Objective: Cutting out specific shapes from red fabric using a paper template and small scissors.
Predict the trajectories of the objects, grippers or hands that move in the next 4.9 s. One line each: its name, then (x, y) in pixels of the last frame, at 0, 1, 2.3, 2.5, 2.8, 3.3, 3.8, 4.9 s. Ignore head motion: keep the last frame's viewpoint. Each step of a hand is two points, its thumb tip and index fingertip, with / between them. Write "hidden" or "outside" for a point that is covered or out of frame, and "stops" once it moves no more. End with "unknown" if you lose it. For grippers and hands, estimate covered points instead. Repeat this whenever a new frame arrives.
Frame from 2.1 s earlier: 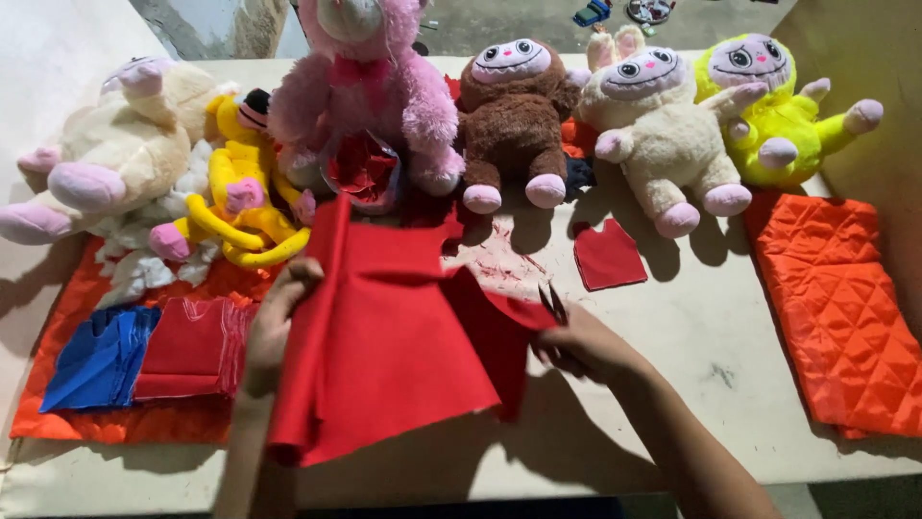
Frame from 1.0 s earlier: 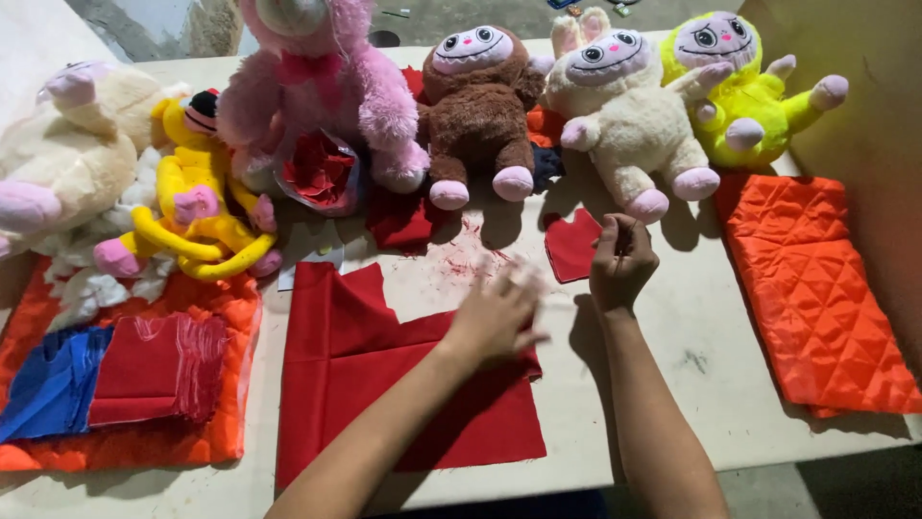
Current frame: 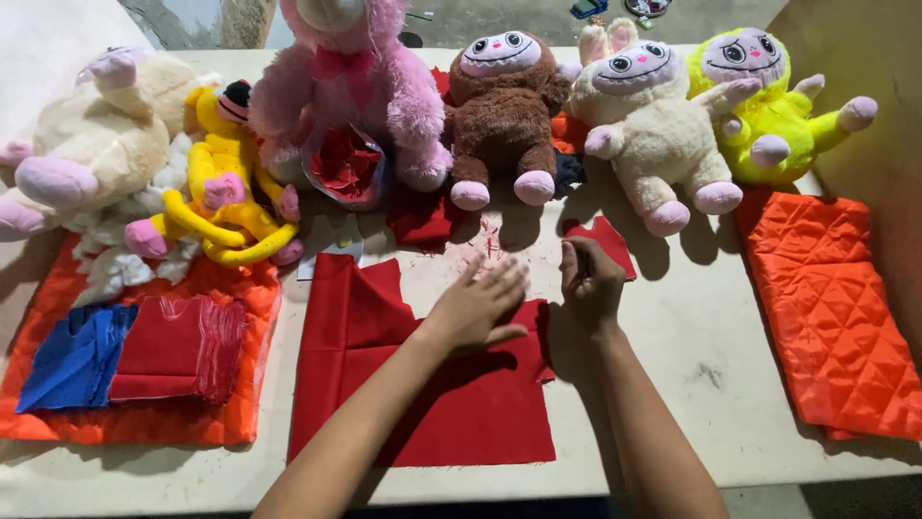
small black scissors: (582, 264) (558, 277) (556, 358) (549, 368) (552, 364) (556, 365) (557, 361) (588, 260)
left hand: (533, 335)/(529, 284) (516, 365)/(528, 314) (526, 334)/(547, 315) (513, 319)/(531, 283) (532, 365)/(555, 334) (548, 334)/(571, 299) (562, 298)/(553, 246) (506, 301)/(504, 255)
right hand: (567, 242)/(563, 245) (550, 288)/(542, 266) (551, 394)/(548, 382) (550, 407)/(549, 391) (552, 405)/(549, 392) (555, 406)/(554, 394) (558, 398)/(558, 386) (582, 264)/(590, 245)

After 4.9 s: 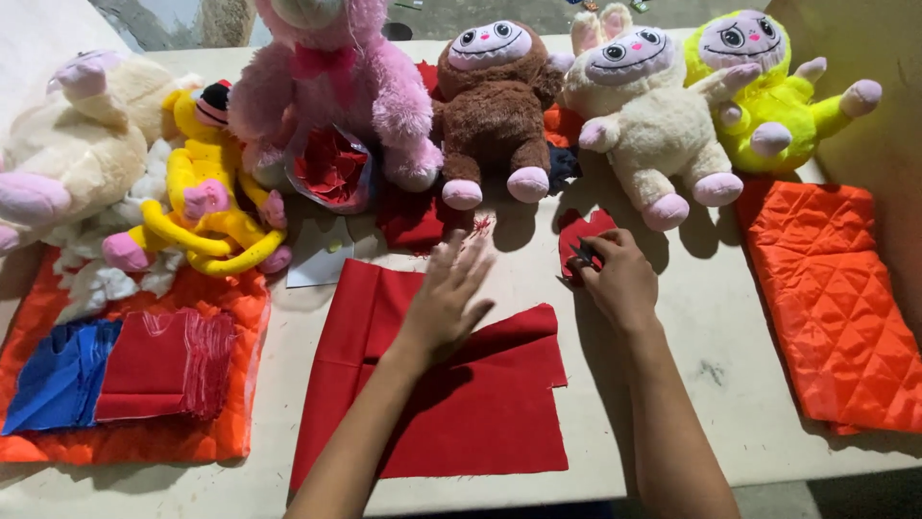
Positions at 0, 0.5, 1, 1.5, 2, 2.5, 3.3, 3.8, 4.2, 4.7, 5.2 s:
small black scissors: (583, 258) (603, 266) (602, 261) (527, 301) (488, 281) (481, 247) (498, 250) (492, 265) (523, 260) (517, 286) (521, 276)
left hand: (500, 305)/(497, 257) (412, 273)/(396, 240) (388, 309)/(337, 272) (335, 324)/(310, 303) (447, 362)/(397, 302) (451, 368)/(387, 298) stops
right hand: (578, 262)/(585, 243) (596, 279)/(593, 254) (589, 273)/(594, 242) (522, 323)/(516, 301) (464, 280)/(446, 270) (466, 229)/(456, 224) (477, 232)/(466, 224) (457, 257)/(448, 253) (498, 250)/(481, 246) (494, 284)/(477, 290) (500, 280)/(491, 288)

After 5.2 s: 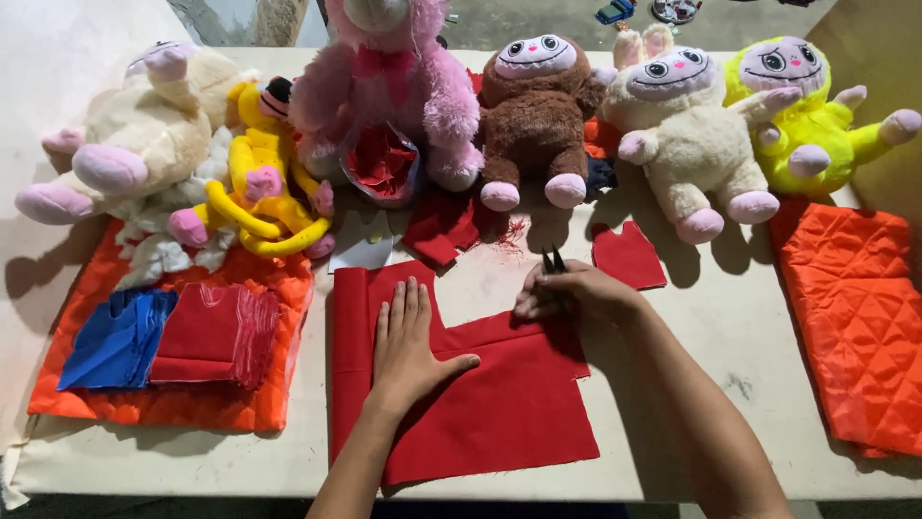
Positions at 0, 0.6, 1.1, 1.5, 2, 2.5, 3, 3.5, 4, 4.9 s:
small black scissors: (556, 277) (533, 254) (473, 254) (532, 277) (535, 291) (539, 284) (555, 277) (575, 272) (549, 261) (567, 267)
white paper template: (360, 242) (360, 242) (360, 242) (360, 242) (360, 242) (373, 239) (385, 236) (434, 232) (520, 330) (519, 355)
small yellow chalk: (375, 239) (375, 239) (375, 239) (375, 239) (375, 239) hidden hidden hidden (505, 309) (500, 298)
left hand: (484, 362)/(424, 289) (484, 363)/(423, 291) (480, 365)/(423, 291) (433, 264)/(429, 252) (453, 260)/(441, 238) (378, 236)/(350, 223) (374, 227)/(372, 222) (418, 229)/(418, 222) (508, 316)/(501, 292) (507, 302)/(486, 282)
right hand: (535, 279)/(525, 286) (513, 239)/(499, 232) (455, 242)/(442, 231) (514, 281)/(505, 277) (535, 291)/(530, 280) (537, 288)/(531, 278) (551, 287)/(553, 262) (573, 277)/(582, 246) (534, 263)/(536, 248) (507, 313)/(500, 287)

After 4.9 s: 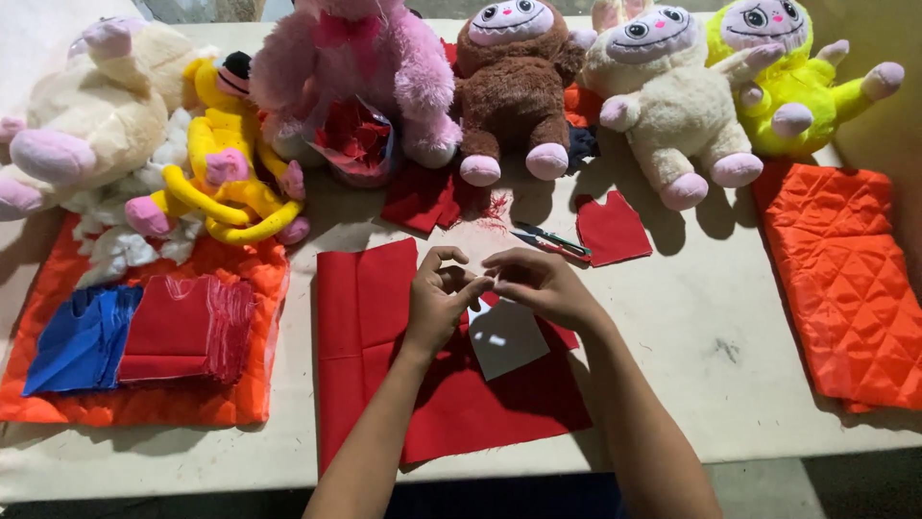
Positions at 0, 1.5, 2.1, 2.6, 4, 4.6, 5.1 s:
white paper template: (506, 334) (538, 316) stops
small yellow chalk: (483, 277) (577, 226) (602, 213) (592, 218) (589, 219) stops
left hand: (491, 281)/(469, 262) (553, 345)/(551, 311) stops
right hand: (491, 292)/(483, 266) (581, 228)/(583, 221) (608, 217)/(610, 211) (596, 221)/(602, 211) (593, 221)/(598, 213) (588, 223)/(593, 222) (588, 225)/(593, 223)

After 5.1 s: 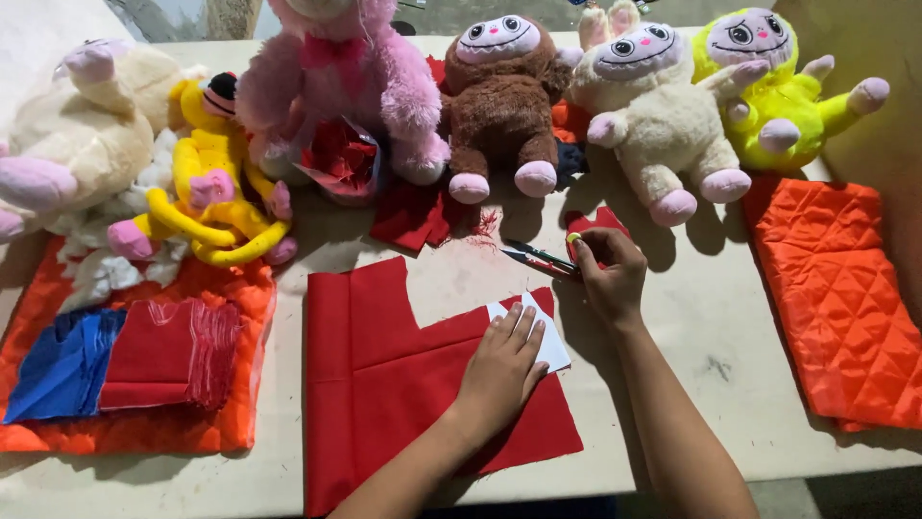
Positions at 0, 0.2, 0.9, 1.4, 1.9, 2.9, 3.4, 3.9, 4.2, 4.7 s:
small yellow chalk: (573, 238) (572, 236) (571, 237) (557, 249) (555, 302) (543, 301) (532, 284) (551, 261) (552, 260) hidden
left hand: (544, 364)/(541, 323) (543, 363)/(541, 322) (551, 363)/(540, 324) (551, 362)/(546, 321) (551, 356)/(546, 321) (547, 359)/(544, 329) (541, 364)/(536, 342) (547, 360)/(544, 327) (548, 359)/(545, 323) (540, 363)/(540, 357)
right hand: (577, 240)/(582, 239) (577, 240)/(580, 238) (574, 241)/(578, 232) (555, 254)/(558, 240) (561, 308)/(554, 298) (543, 308)/(543, 304) (531, 280)/(530, 275) (554, 263)/(556, 252) (558, 262)/(558, 251) (539, 282)/(523, 282)

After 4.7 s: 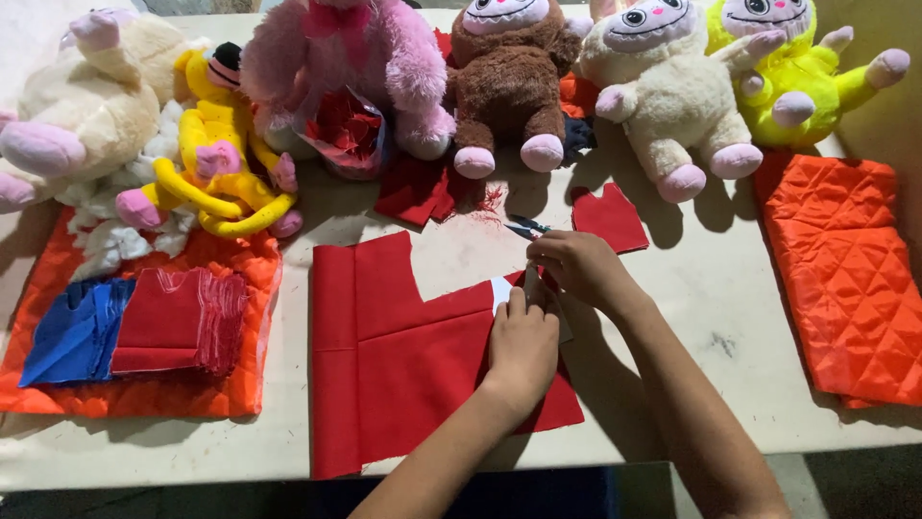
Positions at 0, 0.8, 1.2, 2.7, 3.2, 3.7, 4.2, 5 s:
left hand: (542, 338)/(542, 332) (546, 350)/(543, 324) (548, 348)/(546, 307) (545, 348)/(540, 333) (540, 354)/(529, 352) (538, 357)/(526, 350) (551, 348)/(545, 316) (547, 351)/(545, 323)
right hand: (543, 257)/(527, 257) (539, 263)/(537, 266) (539, 276)/(538, 283) (538, 282)/(527, 283) (520, 286)/(516, 282) (522, 287)/(522, 288) (498, 267)/(501, 268) (495, 296)/(492, 307)

